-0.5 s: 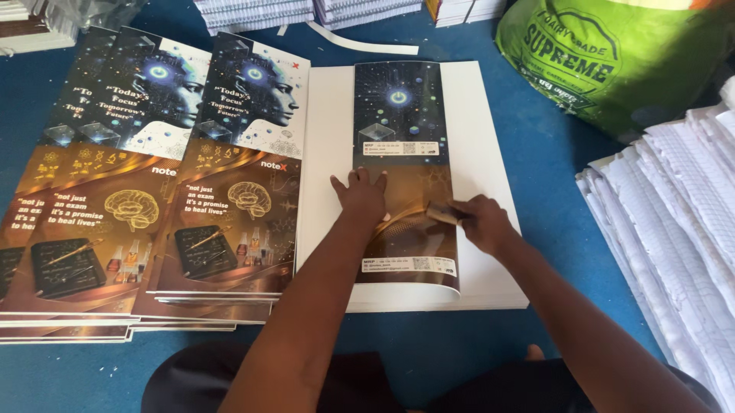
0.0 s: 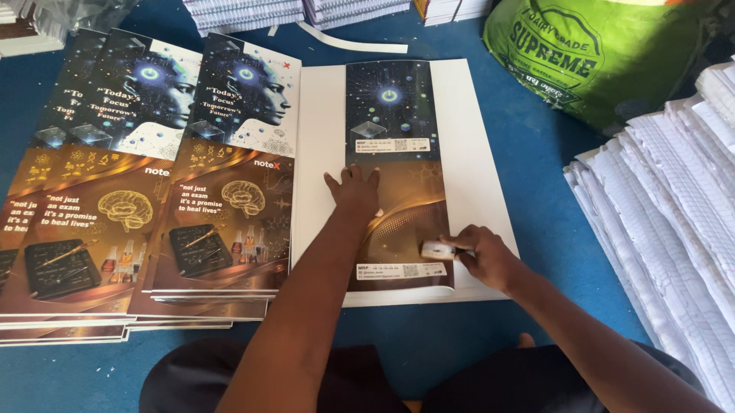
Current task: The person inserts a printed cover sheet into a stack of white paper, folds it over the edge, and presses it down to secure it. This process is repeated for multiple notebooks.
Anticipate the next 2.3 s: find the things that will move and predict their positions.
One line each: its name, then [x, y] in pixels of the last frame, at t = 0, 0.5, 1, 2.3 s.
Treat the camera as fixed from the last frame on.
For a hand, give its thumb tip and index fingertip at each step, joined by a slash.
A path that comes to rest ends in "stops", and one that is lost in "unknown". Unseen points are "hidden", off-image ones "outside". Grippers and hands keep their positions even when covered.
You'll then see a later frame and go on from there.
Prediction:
brown comb-like creasing tool: [446, 250] [452, 278] [471, 245] [551, 237]
left hand: [380, 214]/[375, 168] [381, 215]/[378, 169] [381, 216]/[377, 171] [383, 212]/[382, 199]
right hand: [457, 257]/[440, 239] [464, 281]/[442, 270] [479, 256]/[468, 239] [453, 216]/[462, 207]

